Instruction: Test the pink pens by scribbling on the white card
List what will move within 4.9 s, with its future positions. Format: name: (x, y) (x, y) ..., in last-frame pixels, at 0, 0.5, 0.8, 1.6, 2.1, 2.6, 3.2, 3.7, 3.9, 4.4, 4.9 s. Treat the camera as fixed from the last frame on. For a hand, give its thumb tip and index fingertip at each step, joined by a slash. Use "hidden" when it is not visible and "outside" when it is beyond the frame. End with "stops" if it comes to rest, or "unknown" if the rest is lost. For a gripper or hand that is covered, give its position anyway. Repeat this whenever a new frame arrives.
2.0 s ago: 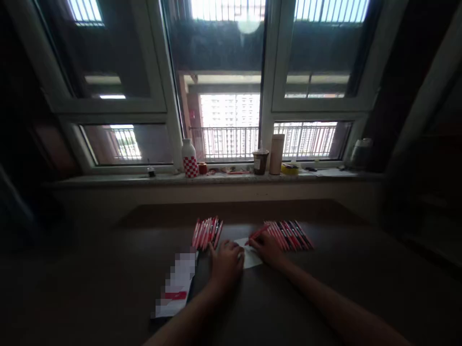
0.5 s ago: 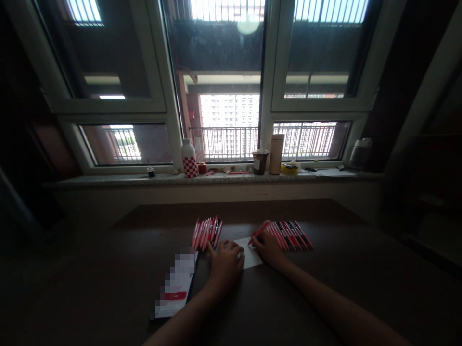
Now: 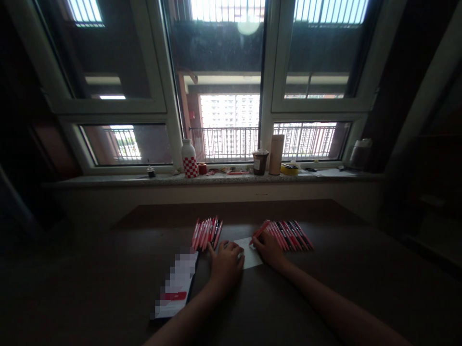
white card: (248, 254) (246, 248) (246, 247) (241, 240) stops
pink pen: (260, 231) (261, 230) (260, 232) (259, 232) (257, 234) (257, 232) (254, 226) (244, 240) (245, 244) (244, 243) (252, 232)
left hand: (243, 255)/(245, 252) (245, 256)/(243, 245) (244, 257)/(245, 254) (244, 255)/(243, 247) (243, 253)/(243, 245) (242, 253)/(242, 245) (240, 252)/(241, 241) (235, 246)/(236, 231) (234, 246)/(237, 240) (233, 244)/(235, 240) (237, 249)/(236, 236)
right hand: (254, 237)/(253, 238) (255, 232)/(253, 233) (256, 231)/(253, 234) (256, 233)/(257, 224) (256, 235)/(268, 214) (254, 236)/(266, 214) (257, 234)/(253, 223) (253, 242)/(244, 238) (251, 245)/(243, 242) (255, 245)/(247, 242) (260, 237)/(255, 234)

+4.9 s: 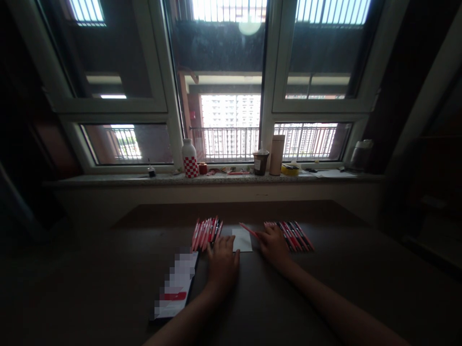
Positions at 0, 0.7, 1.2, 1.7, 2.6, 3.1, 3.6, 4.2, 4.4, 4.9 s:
pink pen: (252, 233) (263, 230) stops
left hand: (237, 249)/(235, 236) (239, 252)/(239, 242) (239, 253)/(239, 244) (240, 253)/(240, 247) (238, 252)/(233, 243) (238, 252)/(231, 241) (237, 252)/(226, 239) (233, 251)/(230, 247) stops
right hand: (260, 238)/(255, 234) (267, 237)/(267, 236) (268, 238)/(267, 234) (266, 237)/(266, 236) (252, 250)/(246, 249) (252, 248)/(247, 247) (252, 248)/(248, 246) (249, 247)/(245, 243) stops

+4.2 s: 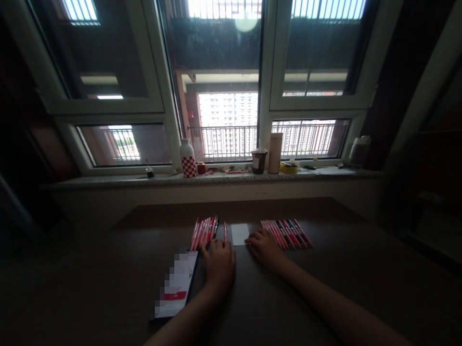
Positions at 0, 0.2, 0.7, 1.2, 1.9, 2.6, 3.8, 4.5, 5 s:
pink pen: (225, 233) (226, 234) (224, 232) (236, 232) (242, 240) (243, 246) (243, 244) stops

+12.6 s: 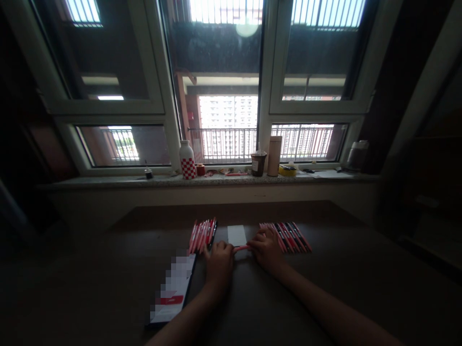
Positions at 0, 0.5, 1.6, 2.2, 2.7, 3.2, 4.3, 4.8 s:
pink pen: (241, 248) (242, 248) (253, 240) (252, 241) (249, 246) stops
left hand: (235, 249)/(234, 250) (234, 250)/(235, 251) (229, 248)/(230, 247) (229, 251)/(228, 246) (231, 252)/(229, 245) (237, 253)/(237, 245) (240, 258)/(243, 251) (240, 257)/(242, 252)
right hand: (248, 247)/(246, 246) (249, 247)/(246, 246) (260, 240)/(255, 240) (258, 240)/(253, 240) (253, 245)/(249, 244) (250, 248)/(247, 246) (253, 246)/(247, 246) (255, 245)/(250, 243)

